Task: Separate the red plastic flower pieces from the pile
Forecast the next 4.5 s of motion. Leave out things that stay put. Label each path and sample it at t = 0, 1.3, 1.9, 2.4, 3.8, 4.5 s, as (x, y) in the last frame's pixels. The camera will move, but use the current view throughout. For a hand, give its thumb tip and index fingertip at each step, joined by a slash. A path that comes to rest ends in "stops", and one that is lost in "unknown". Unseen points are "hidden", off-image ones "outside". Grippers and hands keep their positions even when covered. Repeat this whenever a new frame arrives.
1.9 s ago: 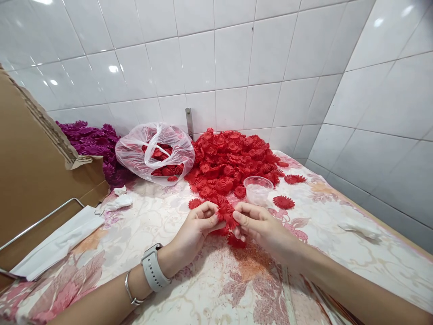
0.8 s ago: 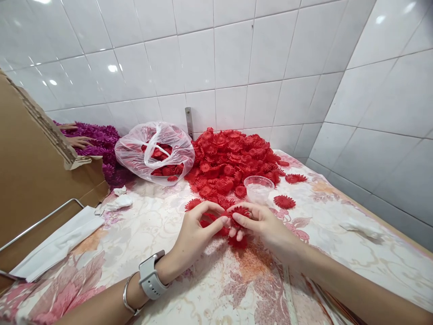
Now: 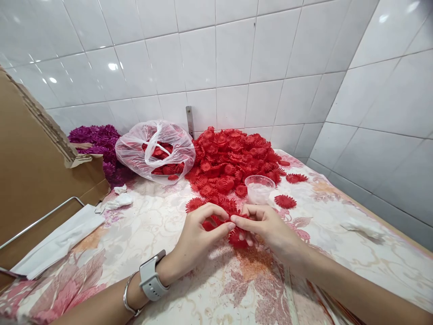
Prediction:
red plastic flower stack: (233, 219) (234, 211) (267, 193) (229, 209) (231, 217) (236, 211)
left hand: (232, 224)/(230, 223) (214, 221)/(229, 225) (217, 204)/(209, 204) (228, 216)/(225, 205) (229, 216)/(226, 224) (212, 203)/(210, 201)
right hand: (230, 216)/(244, 229) (238, 206)/(241, 212) (256, 193)/(256, 201) (234, 216)/(228, 218) (237, 212)/(239, 224) (232, 212)/(237, 214)

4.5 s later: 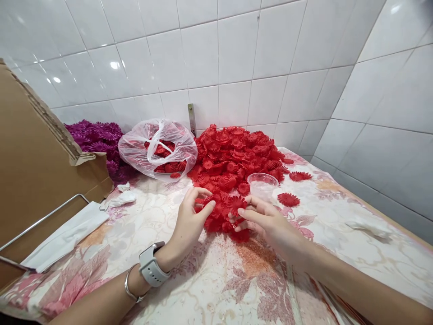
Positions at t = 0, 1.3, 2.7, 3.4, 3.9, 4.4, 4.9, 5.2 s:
red plastic flower stack: (238, 209) (238, 218) (243, 208) (229, 211) (238, 215) (241, 205) (242, 205) (232, 209)
left hand: (213, 201)/(212, 198) (235, 222)/(238, 225) (215, 200)/(209, 201) (228, 216)/(225, 210) (235, 221)/(238, 220) (215, 198)/(211, 200) (222, 211)/(222, 212) (228, 212)/(229, 213)
right hand: (234, 210)/(239, 212) (232, 215)/(247, 229) (238, 205)/(239, 213) (232, 216)/(232, 218) (235, 214)/(252, 221) (240, 205)/(241, 212) (244, 207)/(237, 206) (234, 215)/(227, 206)

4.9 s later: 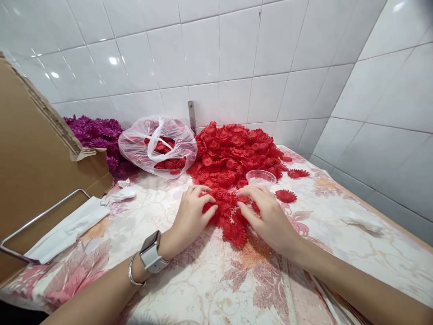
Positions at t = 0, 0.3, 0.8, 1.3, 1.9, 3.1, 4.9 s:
red plastic flower stack: (240, 200) (230, 204) hidden hidden hidden hidden hidden
left hand: (221, 206)/(221, 207) (226, 206)/(227, 207) (214, 192)/(216, 190) (203, 188)/(208, 185) (172, 170)/(178, 165) (147, 170)/(154, 165) (142, 177)/(139, 164)
right hand: (243, 202)/(235, 201) (232, 210)/(226, 201) (238, 206)/(233, 195) (224, 246)/(209, 223) (211, 184)/(200, 174) (200, 186)/(200, 180) (160, 156)/(160, 151)

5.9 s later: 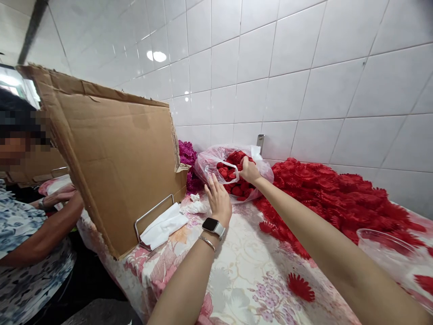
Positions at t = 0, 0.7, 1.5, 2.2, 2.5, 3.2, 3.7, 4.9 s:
red plastic flower stack: hidden hidden outside (383, 273) (376, 272) (372, 313) (372, 304) outside
red plastic flower stack: (244, 162) (360, 239) (376, 271) (331, 242) (325, 239) (301, 228) (296, 233) (304, 235)
left hand: (222, 192)/(221, 181) (324, 210)/(344, 231) (357, 259)/(396, 289) (342, 246)/(335, 243) (339, 241)/(336, 248) (296, 219)/(308, 215) (291, 215)/(309, 233) (293, 221)/(315, 221)
right hand: (233, 163)/(234, 158) (357, 258)/(348, 224) outside/(391, 246) (416, 273)/(389, 283) (405, 276)/(387, 290) (374, 324)/(355, 301) (377, 312)/(353, 290) (382, 307)/(353, 277)

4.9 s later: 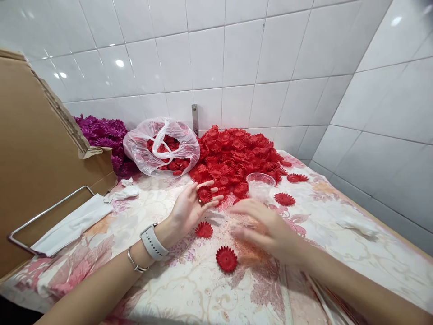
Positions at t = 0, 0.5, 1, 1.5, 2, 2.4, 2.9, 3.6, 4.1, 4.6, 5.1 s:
red plastic flower stack: (205, 194) (211, 200) (217, 206) (216, 207) (220, 210) (219, 209) (220, 209) (220, 214) (225, 218) (240, 205) (241, 206)
left hand: (199, 185)/(212, 181) (209, 192)/(221, 189) (217, 197)/(221, 198) (219, 201)/(225, 202) (221, 202)/(228, 202) (218, 201)/(225, 201) (218, 201)/(225, 200) (220, 207)/(228, 205) (225, 201)/(237, 210) (211, 191)/(225, 197) (207, 188)/(222, 194)
right hand: (235, 228)/(228, 215) (241, 181)/(255, 194) (224, 219)/(214, 214) (227, 223)/(215, 217) (231, 218)/(224, 214) (231, 223)/(219, 214) (232, 224)/(221, 212) (232, 221)/(221, 209) (229, 217)/(225, 213) (237, 204)/(237, 201) (235, 206)/(236, 207)

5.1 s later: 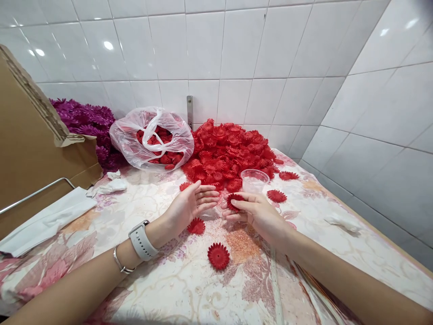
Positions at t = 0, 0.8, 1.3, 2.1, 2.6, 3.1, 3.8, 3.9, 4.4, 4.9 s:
red plastic flower stack: (235, 201) (228, 213) (235, 212) (233, 205) (229, 208) (228, 207) (226, 209) (231, 208) (236, 205) (231, 208)
left hand: (201, 183)/(215, 189) (204, 186)/(217, 193) (213, 189)/(220, 197) (206, 196)/(207, 183) (222, 202)/(224, 201) (225, 206)/(229, 202) (221, 203)/(219, 208) (212, 196)/(210, 201) (210, 196)/(210, 183) (227, 210)/(225, 203)
right hand: (228, 202)/(229, 202) (222, 212)/(234, 223) (221, 210)/(239, 221) (225, 205)/(225, 210) (222, 208)/(232, 224) (224, 205)/(231, 219) (222, 204)/(224, 218) (226, 199)/(226, 213) (227, 203)/(232, 215) (225, 204)/(236, 222)

